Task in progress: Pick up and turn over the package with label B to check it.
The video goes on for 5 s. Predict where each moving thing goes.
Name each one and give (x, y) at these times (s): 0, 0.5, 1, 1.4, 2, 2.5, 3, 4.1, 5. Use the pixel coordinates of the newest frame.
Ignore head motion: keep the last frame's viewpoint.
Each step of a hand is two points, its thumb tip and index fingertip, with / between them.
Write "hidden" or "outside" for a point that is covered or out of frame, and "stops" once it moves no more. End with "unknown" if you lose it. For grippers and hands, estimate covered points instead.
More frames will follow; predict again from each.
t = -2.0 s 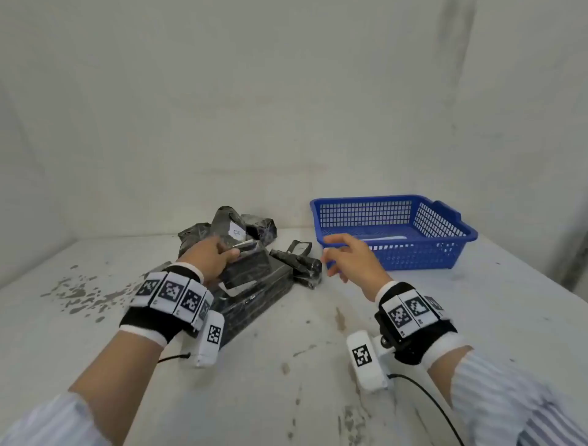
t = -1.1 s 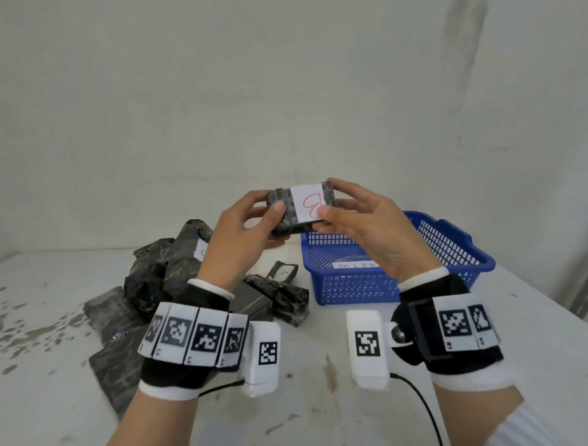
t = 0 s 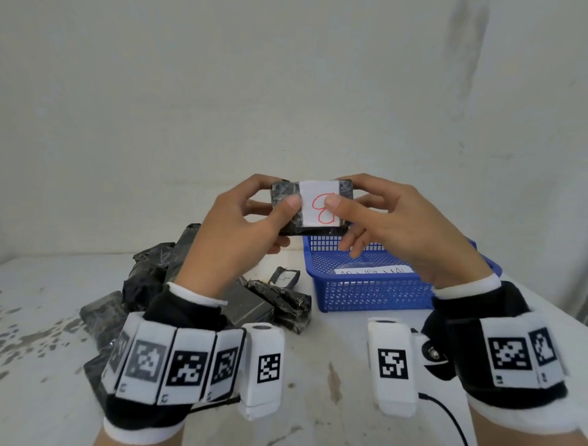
small black package with red B label: (312, 206) (312, 216) (308, 194) (314, 199) (316, 215) (313, 193) (313, 203) stops
left hand: (298, 195)/(294, 189) (295, 185)/(293, 209) (296, 199)/(285, 181) (307, 200)/(295, 176) (294, 173)/(293, 190) (310, 189)/(296, 187) (310, 186)/(307, 193) (300, 203)/(301, 176) (311, 195)/(292, 169)
right hand: (325, 199)/(320, 190) (327, 192)/(318, 197) (323, 199)/(325, 166) (314, 208)/(317, 183) (325, 182)/(314, 185) (323, 196)/(318, 177) (319, 194)/(318, 192) (323, 206)/(316, 170) (321, 195)/(319, 162)

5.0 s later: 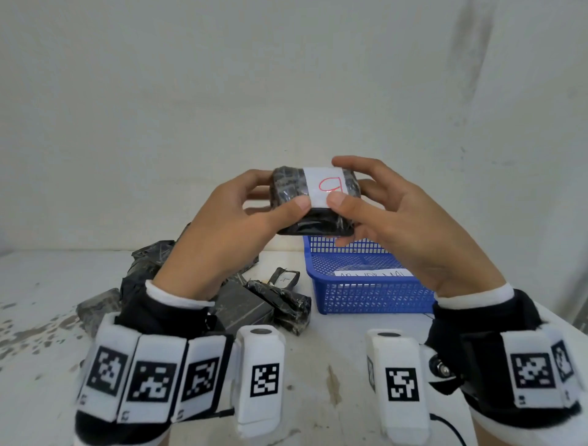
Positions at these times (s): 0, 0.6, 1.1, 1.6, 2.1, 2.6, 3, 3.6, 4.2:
small black package with red B label: (315, 200) (323, 203) (325, 198) (317, 210) (318, 195) (318, 196) (317, 202) (313, 207) (314, 213)
left hand: (318, 195)/(298, 169) (308, 189)/(305, 197) (321, 193)/(281, 153) (311, 209)/(321, 184) (311, 190)/(313, 163) (305, 177)/(308, 178) (304, 189)/(296, 176) (303, 185)/(297, 174) (300, 186)/(297, 178)
right hand: (327, 195)/(325, 163) (334, 193)/(328, 186) (333, 189)/(338, 191) (336, 170)/(316, 188) (319, 198)/(315, 167) (323, 188)/(309, 175) (319, 196)/(317, 166) (322, 197)/(322, 155) (319, 196)/(313, 170)

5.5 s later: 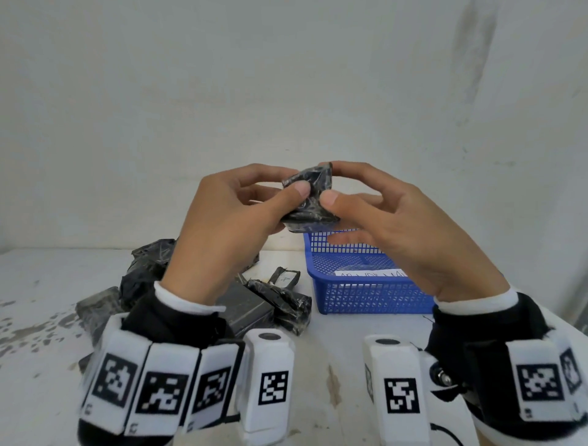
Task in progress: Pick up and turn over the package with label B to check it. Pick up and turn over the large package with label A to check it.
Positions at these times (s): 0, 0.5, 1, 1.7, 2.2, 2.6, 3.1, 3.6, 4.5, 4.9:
small black package with red B label: (311, 198) (314, 208) (319, 192) (315, 219) (314, 210) (318, 212) (327, 211) (321, 180) (373, 206) (441, 241)
left hand: (310, 184)/(308, 177) (313, 191)/(314, 188) (305, 197)/(304, 175) (301, 187)/(300, 196) (300, 179)/(284, 184) (309, 192)/(312, 185) (311, 177)/(315, 171) (320, 181)/(304, 168) (367, 199)/(357, 193) (342, 242)/(320, 227)
right hand: (318, 199)/(311, 170) (324, 186)/(316, 178) (317, 209)/(331, 128) (323, 200)/(319, 178) (327, 184)/(319, 146) (316, 195)/(310, 164) (346, 183)/(356, 183) (339, 179)/(333, 162) (376, 236)/(377, 186) (440, 238)/(443, 225)

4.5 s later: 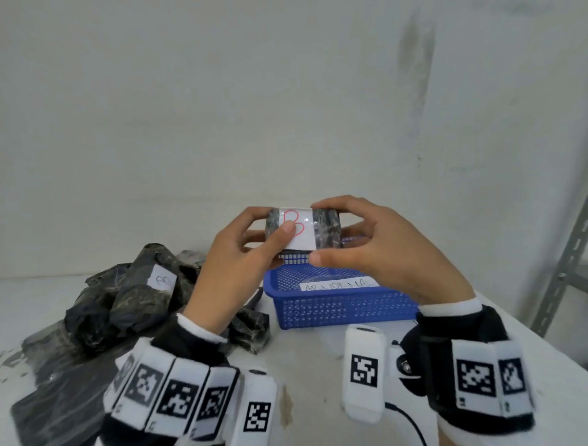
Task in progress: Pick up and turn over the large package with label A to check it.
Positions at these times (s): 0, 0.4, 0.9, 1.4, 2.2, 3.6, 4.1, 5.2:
small black package with red B label: (302, 229) (390, 251) (396, 281) (395, 288) hidden hidden hidden hidden
large black package with A label: (115, 372) (115, 372) (115, 372) (115, 372) (115, 372) (203, 223) (220, 208) (230, 185)
lumpy black package with dark B label: (147, 287) (147, 287) (147, 287) (147, 287) (139, 287) (153, 321) stops
left hand: (294, 223)/(289, 215) (298, 257)/(278, 242) (290, 268)/(266, 249) (293, 267)/(266, 250) (164, 307)/(138, 306) (106, 221)/(106, 185) (185, 248)/(115, 168) (194, 217)/(113, 142)
right hand: (305, 258)/(307, 209) (387, 249)/(393, 235) (412, 281)/(397, 278) (413, 282)/(396, 281) (255, 301)/(250, 299) (285, 243)/(295, 194) (276, 238)/(313, 159) (268, 206)/(336, 141)

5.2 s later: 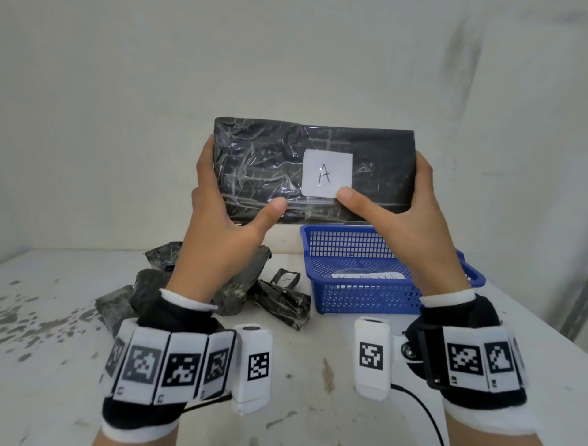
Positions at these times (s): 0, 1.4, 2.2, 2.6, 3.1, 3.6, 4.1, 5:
large black package with A label: (314, 172) (317, 177) (321, 191) (310, 194) (306, 192) (307, 196) (302, 200) (309, 210)
left hand: (286, 197)/(217, 131) (290, 195)/(224, 135) (322, 205)/(226, 161) (295, 199)/(211, 162) (231, 173)/(204, 148) (206, 166)/(200, 160) (286, 183)/(209, 162) (312, 188)/(208, 163)
right hand: (346, 192)/(401, 140) (375, 192)/(407, 155) (352, 202)/(420, 148) (365, 188)/(406, 149) (403, 166)/(408, 145) (395, 164)/(406, 157) (349, 195)/(407, 149) (343, 187)/(407, 148)

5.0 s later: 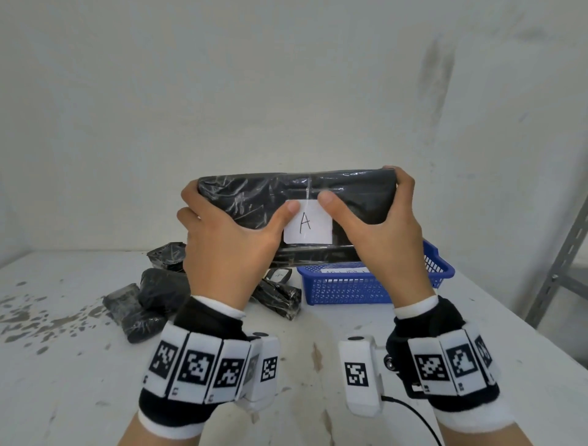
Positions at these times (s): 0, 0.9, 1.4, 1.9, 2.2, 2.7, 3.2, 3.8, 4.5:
large black package with A label: (298, 217) (296, 225) (301, 237) (303, 228) (303, 216) (300, 209) (293, 210) (295, 217) (296, 216)
left hand: (299, 200)/(212, 178) (229, 179)/(207, 184) (283, 196)/(229, 196) (241, 178)/(217, 180) (255, 200)/(222, 169) (226, 191)/(217, 167) (260, 208)/(219, 173) (209, 187)/(216, 185) (270, 229)/(216, 173)
right hand: (324, 200)/(377, 165) (378, 175)/(369, 173) (328, 207)/(373, 180) (356, 183)/(373, 188) (365, 200)/(375, 180) (366, 195)/(378, 167) (358, 209)/(369, 179) (368, 200)/(368, 193) (340, 223)/(361, 192)

